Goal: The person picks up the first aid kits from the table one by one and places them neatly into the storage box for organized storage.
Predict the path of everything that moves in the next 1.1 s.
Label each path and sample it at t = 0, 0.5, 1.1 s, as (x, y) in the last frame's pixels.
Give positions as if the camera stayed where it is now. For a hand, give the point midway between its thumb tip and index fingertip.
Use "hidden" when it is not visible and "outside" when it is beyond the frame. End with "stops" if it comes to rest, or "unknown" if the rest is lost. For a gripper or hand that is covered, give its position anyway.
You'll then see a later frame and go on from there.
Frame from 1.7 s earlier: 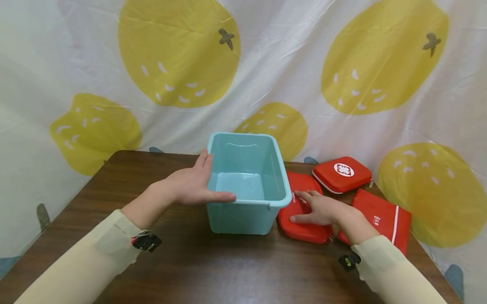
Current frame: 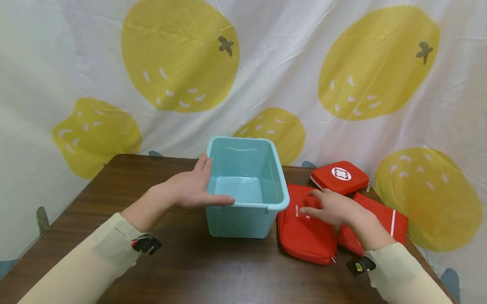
right hand: (304, 203) (309, 192) (309, 188)

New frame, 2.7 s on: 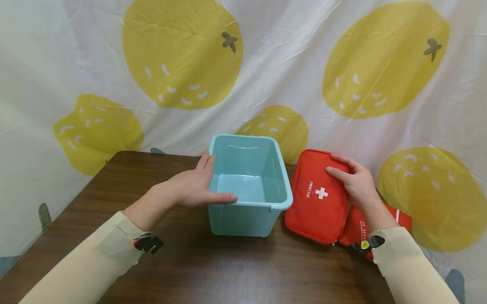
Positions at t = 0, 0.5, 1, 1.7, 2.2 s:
red first aid bag with white cross: (320, 197) (328, 188) (333, 182) (337, 153) (326, 139)
right hand: (328, 159) (338, 151) (346, 144) (353, 114) (342, 97)

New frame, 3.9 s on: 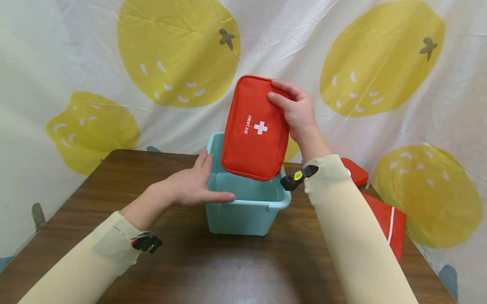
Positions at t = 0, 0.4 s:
red first aid bag with white cross: (256, 127) (248, 137)
right hand: (272, 90) (262, 100)

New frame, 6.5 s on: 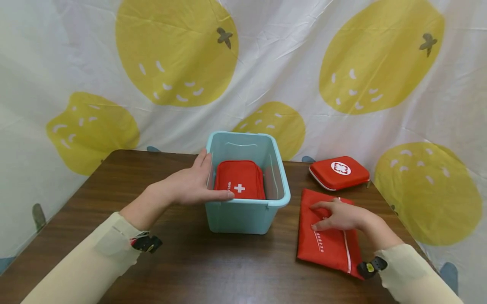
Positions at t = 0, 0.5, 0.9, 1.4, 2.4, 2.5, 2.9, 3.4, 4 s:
flat red pouch with white zipper: (330, 231) (321, 227) (320, 227) (320, 226) (316, 218) (317, 217) (318, 211) (328, 185) hidden
right hand: (312, 214) (305, 211) (305, 207) (325, 194) (319, 180) (320, 178) (321, 172) (337, 154) unknown

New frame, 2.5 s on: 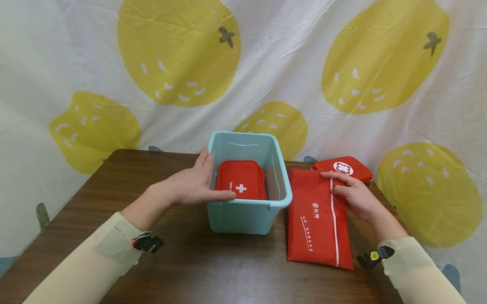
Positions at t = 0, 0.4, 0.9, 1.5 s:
flat red pouch with white zipper: (319, 217) (320, 211) (330, 185) hidden
right hand: (322, 178) (323, 172) (340, 154) unknown

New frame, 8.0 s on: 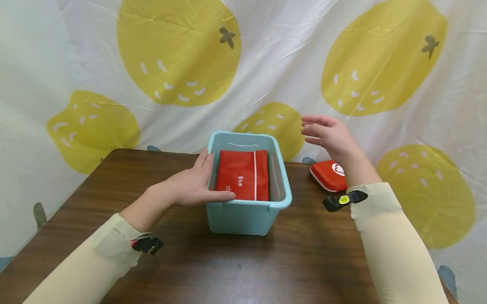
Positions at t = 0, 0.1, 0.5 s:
right hand: (301, 125) (309, 129) (324, 150)

